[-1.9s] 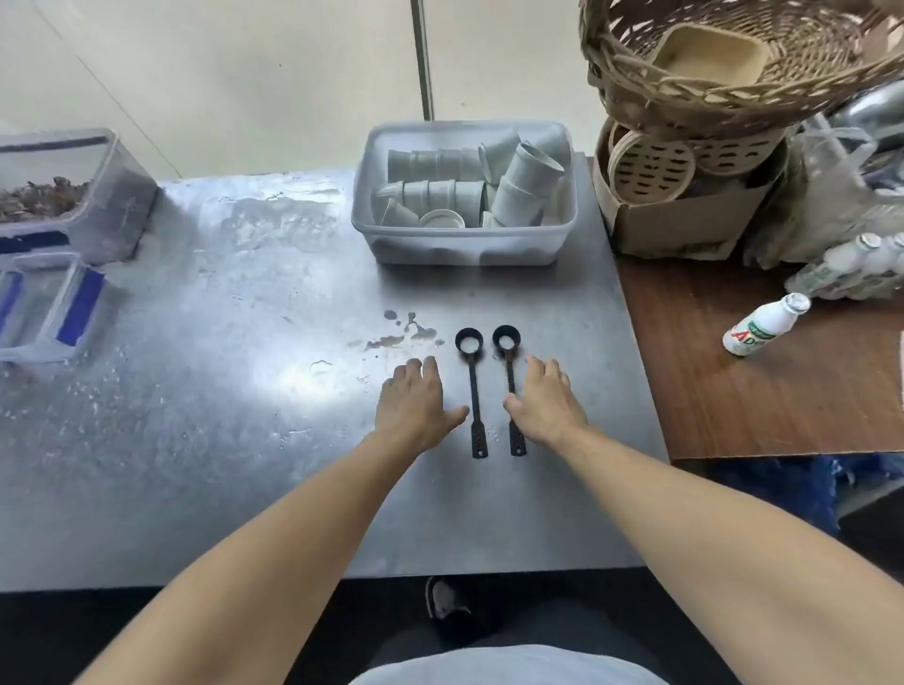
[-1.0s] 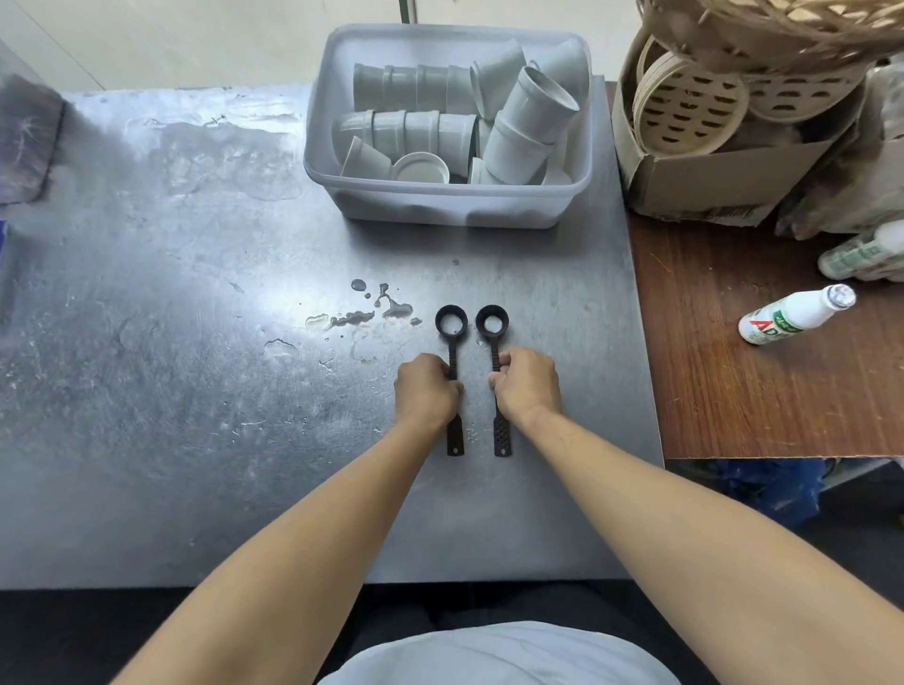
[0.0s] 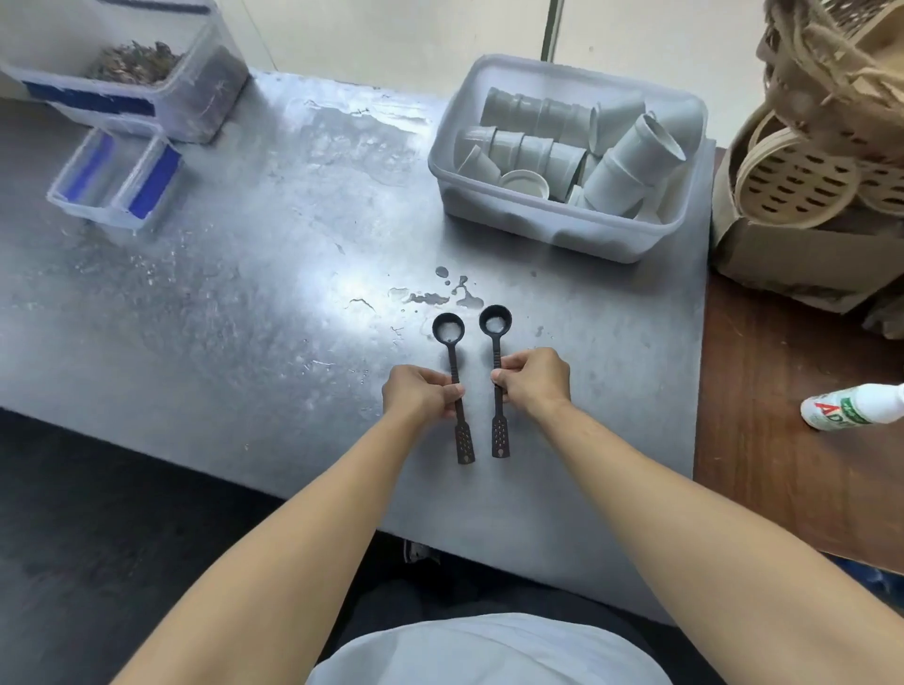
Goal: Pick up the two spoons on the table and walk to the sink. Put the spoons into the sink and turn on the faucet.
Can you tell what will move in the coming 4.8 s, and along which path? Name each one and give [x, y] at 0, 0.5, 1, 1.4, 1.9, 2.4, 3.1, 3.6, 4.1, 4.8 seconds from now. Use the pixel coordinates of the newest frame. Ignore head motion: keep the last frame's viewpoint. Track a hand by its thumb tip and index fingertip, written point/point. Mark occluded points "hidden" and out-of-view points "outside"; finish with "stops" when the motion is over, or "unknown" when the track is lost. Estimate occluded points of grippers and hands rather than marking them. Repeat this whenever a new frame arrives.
dark long-handled measuring spoon: [456, 387] [351, 429] [196, 531] [43, 669] outside outside outside outside outside outside
dark long-handled measuring spoon: [497, 381] [390, 414] [241, 502] [78, 631] outside outside outside outside outside outside
left hand: [458, 395]/[443, 392] [355, 439]/[342, 438] [192, 541]/[176, 546] [36, 681]/outside outside outside outside outside outside outside
right hand: [490, 377]/[495, 369] [384, 411]/[388, 403] [230, 500]/[232, 498] [78, 621]/[65, 636] outside outside outside outside outside outside

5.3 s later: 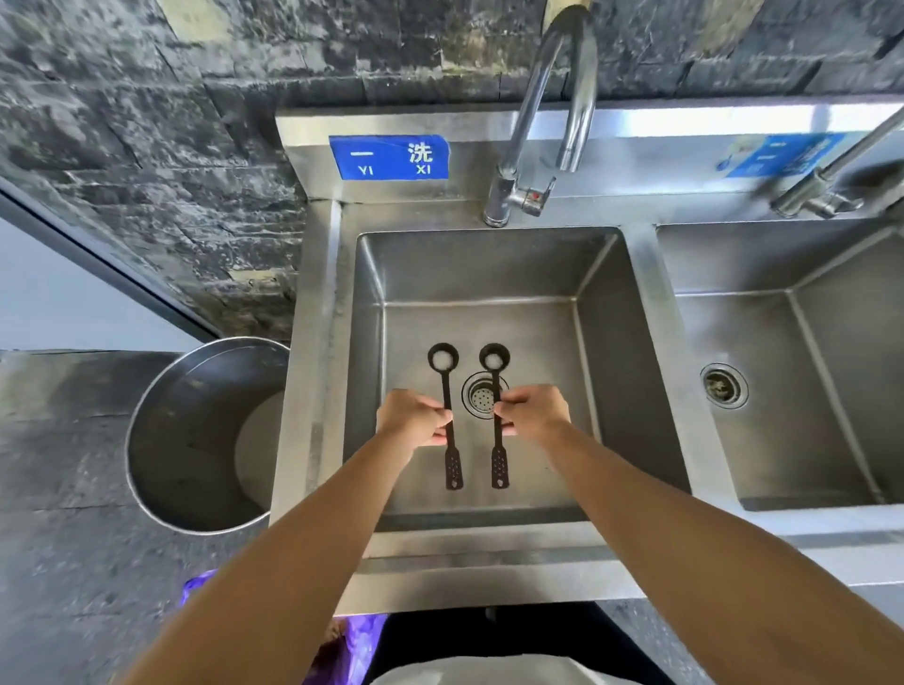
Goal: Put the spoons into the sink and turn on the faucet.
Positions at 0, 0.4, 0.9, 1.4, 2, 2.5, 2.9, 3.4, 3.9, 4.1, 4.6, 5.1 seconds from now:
dark long-handled measuring spoon: [448, 414] [428, 329] [404, 307] [406, 290] [407, 283] [405, 287] [405, 285] [456, 274] stops
dark long-handled measuring spoon: [497, 414] [473, 389] [447, 364] [435, 342] stops
left hand: [449, 420]/[445, 414] [433, 390]/[430, 385] [414, 366]/[417, 361] [407, 351]/[409, 343] [399, 346]/[406, 339] [396, 348]/[401, 347] [397, 343]/[397, 349] [421, 335]/[419, 344] [466, 265]/[463, 261] [477, 234]/[475, 222] [456, 251]/[466, 231] [451, 236]/[464, 217]
right hand: [496, 414]/[499, 403] [473, 391]/[472, 383] [449, 364]/[444, 358] [436, 343]/[433, 337] [426, 341]/[425, 337] [427, 338]/[425, 339] [428, 332]/[431, 334] [462, 342]/[460, 325] [532, 264]/[536, 252] [536, 218]/[547, 209] [535, 190]/[539, 176] [541, 193]/[542, 190]

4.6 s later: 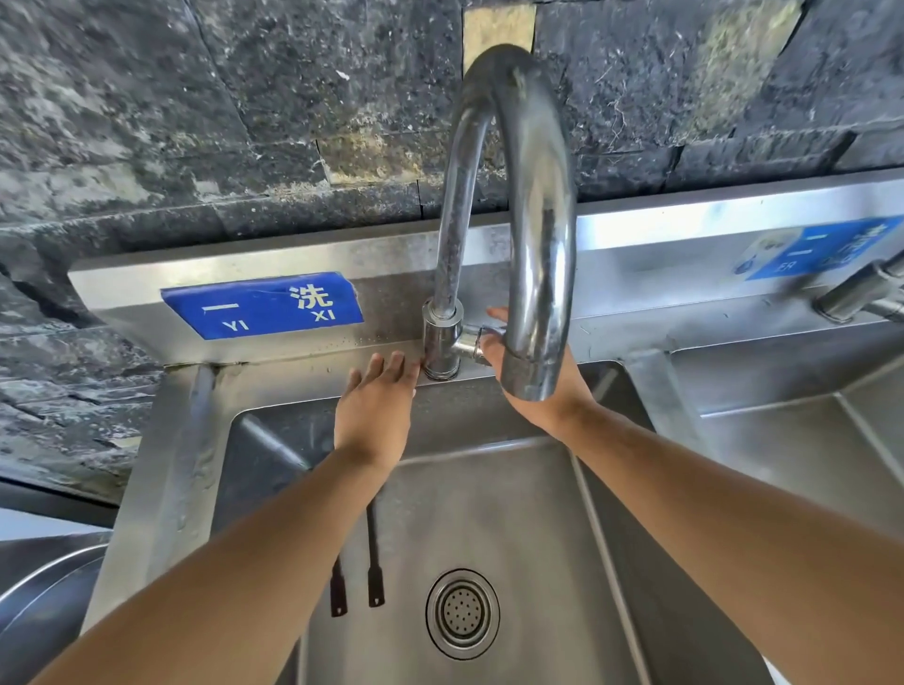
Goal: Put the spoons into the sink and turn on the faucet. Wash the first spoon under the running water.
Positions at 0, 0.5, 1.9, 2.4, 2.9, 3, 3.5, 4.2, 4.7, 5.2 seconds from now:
dark long-handled measuring spoon: [373, 537] [373, 537] [373, 537] [373, 537] [373, 537] [373, 537] [373, 537] [373, 537] [263, 569] [278, 615]
chrome faucet lever handle: [489, 343] [490, 343] [491, 347] [493, 344] [494, 341] [509, 343] stops
left hand: [385, 422]/[397, 390] [374, 402]/[395, 368] [390, 392]/[394, 375] [383, 391]/[397, 367] [386, 395]/[405, 357] [400, 398]/[406, 360] [336, 547]/[337, 554] [355, 562]/[363, 564] [365, 562]/[376, 562] [403, 584]/[405, 561]
right hand: [485, 337]/[491, 312] [497, 339]/[499, 329] [504, 354]/[495, 333] unknown

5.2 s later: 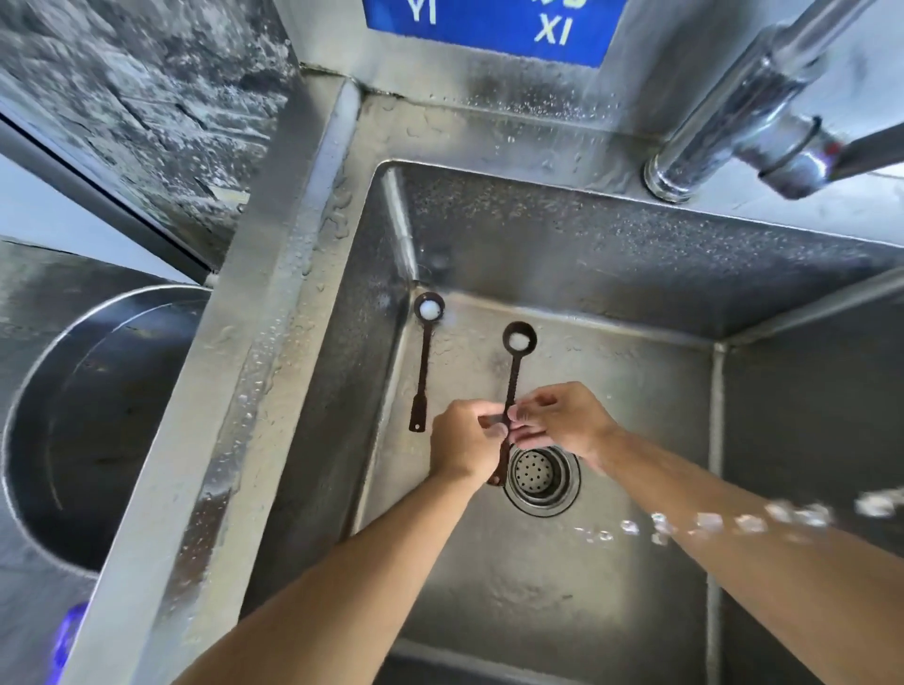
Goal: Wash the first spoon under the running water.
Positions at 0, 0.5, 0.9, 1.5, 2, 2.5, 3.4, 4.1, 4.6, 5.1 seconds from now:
dark long-handled measuring spoon: [510, 403] [582, 443] [618, 474] [626, 577] [638, 639] [638, 647] [645, 656] [621, 634] [630, 637] [614, 606]
left hand: [501, 427]/[506, 406] [561, 535]/[577, 469] [601, 553]/[605, 519] [580, 622]/[573, 629] [607, 531]/[625, 548] [592, 510]/[610, 528] [593, 566]/[619, 527] [582, 525]/[607, 513] [584, 478]/[624, 528] [604, 500]/[604, 510]
right hand: [512, 417]/[512, 421] [582, 461]/[581, 456] [604, 500]/[586, 481] [625, 610]/[596, 586] outside/[616, 667] [652, 647]/[606, 670] [654, 652]/outside [625, 637]/[597, 672] [619, 636]/[606, 665] [619, 622]/[609, 648]

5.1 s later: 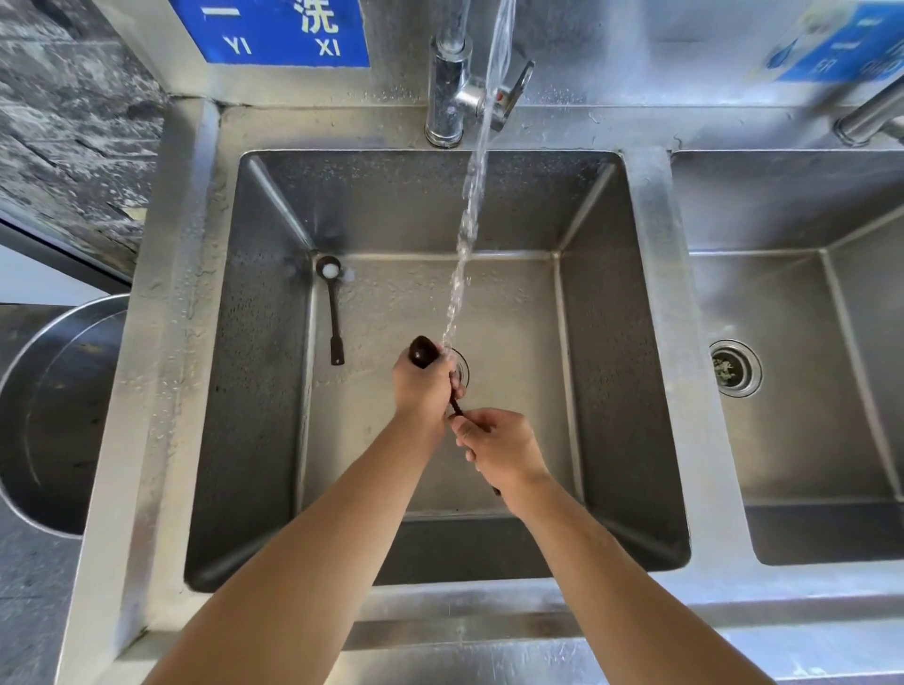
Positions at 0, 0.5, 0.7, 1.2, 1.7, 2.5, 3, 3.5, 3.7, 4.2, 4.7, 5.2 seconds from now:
dark long-handled measuring spoon: [458, 412] [461, 391] [440, 362] [432, 340] [437, 323] [442, 360] [463, 388] [466, 414] [457, 419] [470, 426] [479, 397] [498, 384]
left hand: [448, 354]/[447, 359] [450, 363]/[469, 364] [437, 340]/[449, 328] [448, 352]/[441, 328] [442, 330]/[455, 341] [455, 361]/[470, 380] [445, 347]/[460, 356] [451, 364]/[448, 362] [447, 344]/[446, 368] [420, 351]/[459, 363] [486, 397]/[496, 395] [499, 369]/[503, 366]
right hand: [459, 418]/[457, 438] [456, 399]/[450, 396] [454, 411]/[439, 408] [449, 381]/[431, 384] [450, 349]/[435, 372] [455, 389]/[442, 393] [472, 419]/[460, 425] [466, 412]/[451, 429] [459, 419]/[443, 431] [470, 434]/[460, 438] [494, 427]/[475, 408] [523, 436]/[529, 419]

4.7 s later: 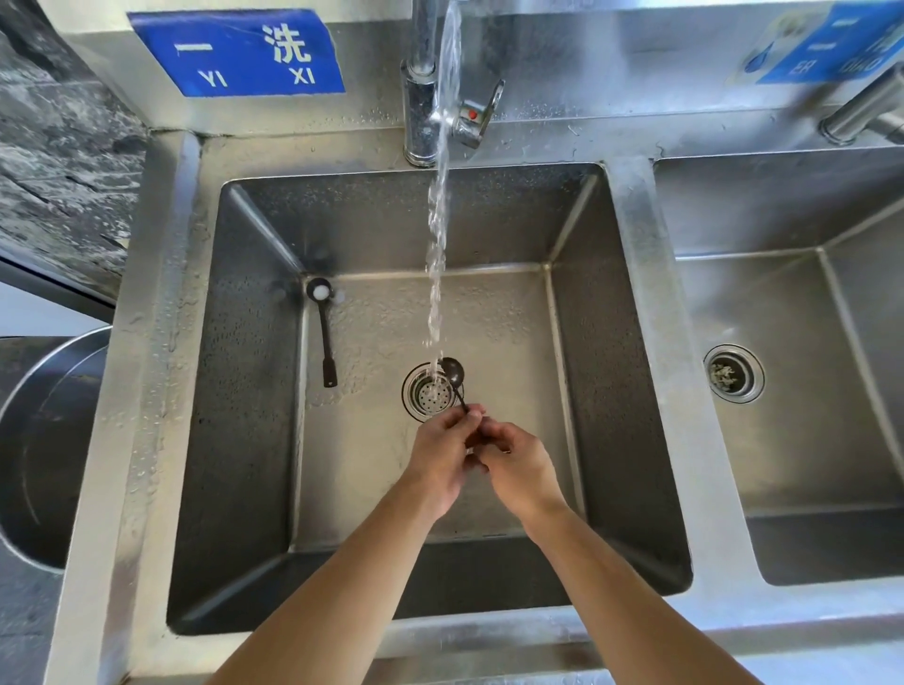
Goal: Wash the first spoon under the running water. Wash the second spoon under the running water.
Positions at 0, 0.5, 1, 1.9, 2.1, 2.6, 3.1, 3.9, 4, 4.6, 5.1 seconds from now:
dark long-handled measuring spoon: [469, 417] [489, 402] [517, 382] [527, 332] [529, 328] [530, 321] stops
left hand: [476, 417]/[486, 414] [489, 386]/[493, 383] [523, 406]/[522, 396] [529, 360]/[529, 351] [528, 353]/[531, 346] [528, 349]/[530, 347] [514, 366]/[518, 368] [376, 412]/[382, 411] [361, 405]/[367, 402] [319, 373]/[322, 373] [314, 369]/[321, 372]
right hand: [484, 447]/[465, 428] [515, 455]/[521, 437] [532, 415]/[522, 420] [540, 370]/[535, 369] [539, 367]/[533, 367] [542, 365]/[536, 366] [536, 363]/[535, 357] [407, 395]/[412, 405] [395, 396]/[399, 409] [339, 354]/[340, 354] [327, 347]/[328, 351]

